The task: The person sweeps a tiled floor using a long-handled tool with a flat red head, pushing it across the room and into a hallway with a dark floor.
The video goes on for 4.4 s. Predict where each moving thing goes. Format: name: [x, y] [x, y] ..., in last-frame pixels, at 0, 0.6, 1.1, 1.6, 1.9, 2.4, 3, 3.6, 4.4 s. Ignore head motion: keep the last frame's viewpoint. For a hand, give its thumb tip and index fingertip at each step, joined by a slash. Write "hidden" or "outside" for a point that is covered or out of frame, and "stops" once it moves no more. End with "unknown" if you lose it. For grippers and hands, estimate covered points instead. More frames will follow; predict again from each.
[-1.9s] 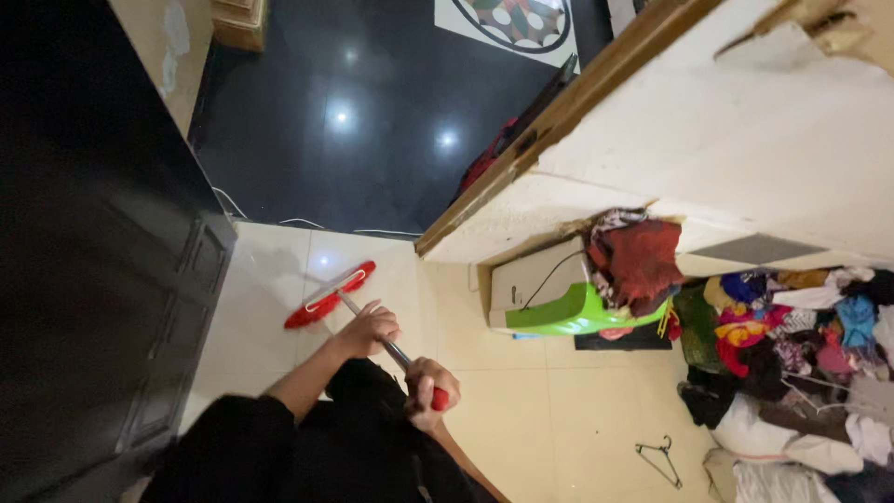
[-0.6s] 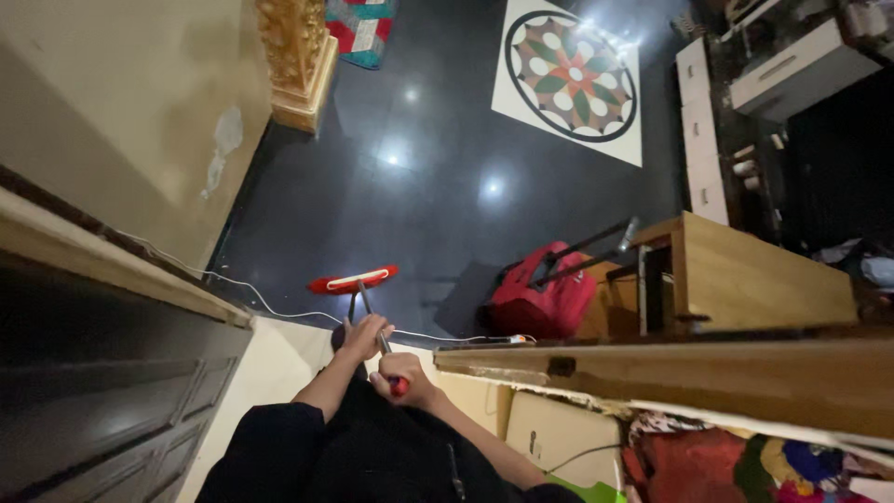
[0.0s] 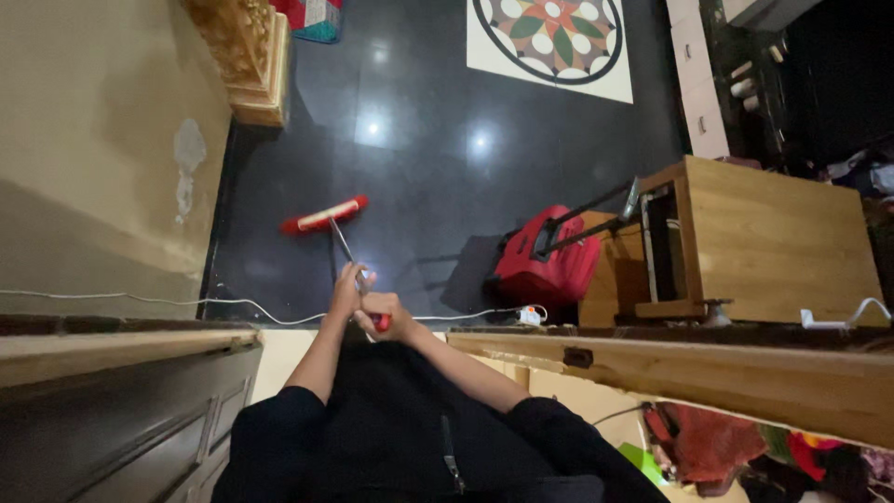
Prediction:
long-handled floor sweeper with flat red head: [328, 217] [410, 340] [407, 456] outside outside outside outside outside outside
left hand: [377, 271]/[367, 259] [462, 364]/[445, 370] [464, 467]/[443, 475] outside outside outside outside outside outside
right hand: [358, 316]/[374, 318] [480, 442]/[493, 456] outside outside outside outside outside outside outside

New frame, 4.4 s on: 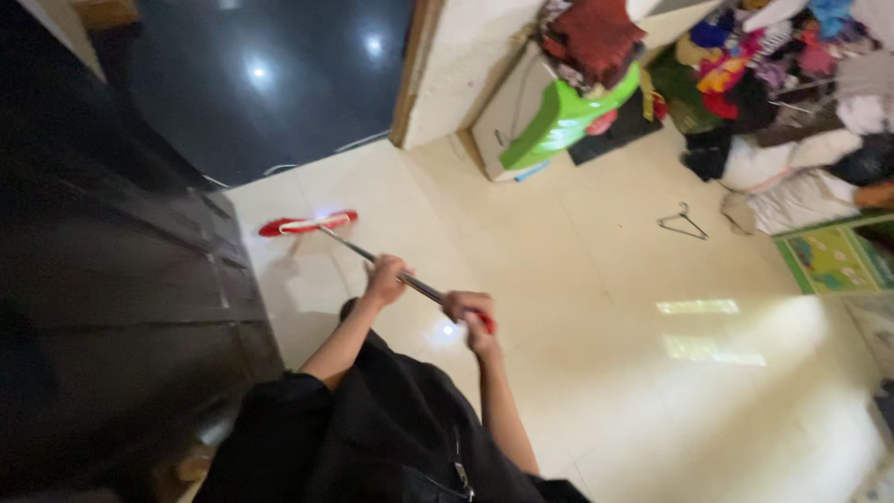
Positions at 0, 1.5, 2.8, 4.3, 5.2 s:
long-handled floor sweeper with flat red head: [313, 225] [424, 302] [419, 155] [414, 184] hidden
left hand: [415, 273]/[404, 278] [475, 328]/[477, 323] [508, 243]/[499, 220] [491, 222]/[488, 219] [545, 153]/[528, 171]
right hand: [471, 318]/[463, 323] [539, 365]/[530, 369] [547, 232]/[539, 241] [550, 236]/[554, 244] [402, 202]/[414, 196]

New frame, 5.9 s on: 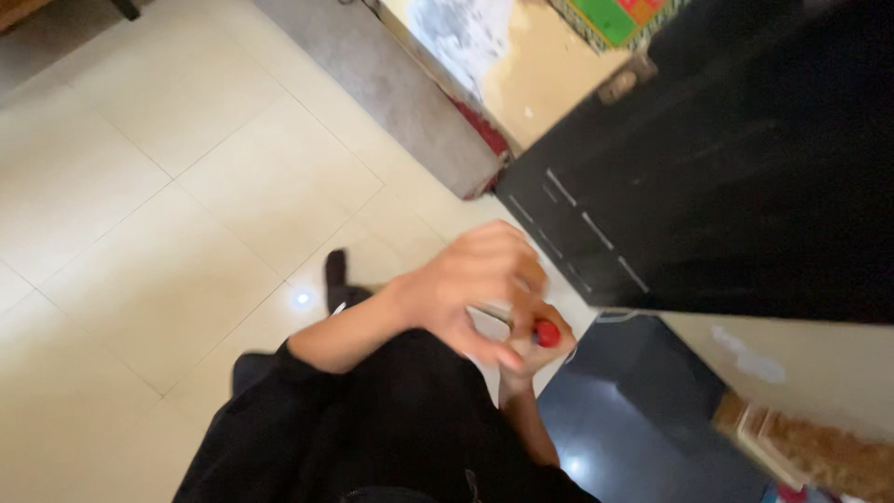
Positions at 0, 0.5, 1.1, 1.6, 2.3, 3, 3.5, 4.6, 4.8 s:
long-handled floor sweeper with flat red head: [542, 334] [146, 203] [155, 215] [225, 222] [276, 194] [272, 72] outside [457, 141] [482, 170]
left hand: [516, 366]/[523, 309] [294, 237]/[283, 225] [274, 207]/[274, 206] [310, 252]/[306, 250] [390, 213]/[385, 211] [400, 151]/[392, 151] [287, 61]/[281, 45] [410, 180]/[419, 186] [437, 203]/[445, 207]
right hand: [526, 299]/[522, 316] [236, 259]/[249, 268] [155, 206]/[177, 224] [181, 238]/[209, 251] [359, 186]/[369, 206] [358, 86]/[374, 101] [252, 24]/[260, 37] [345, 92]/[376, 108] [384, 133]/[404, 136]

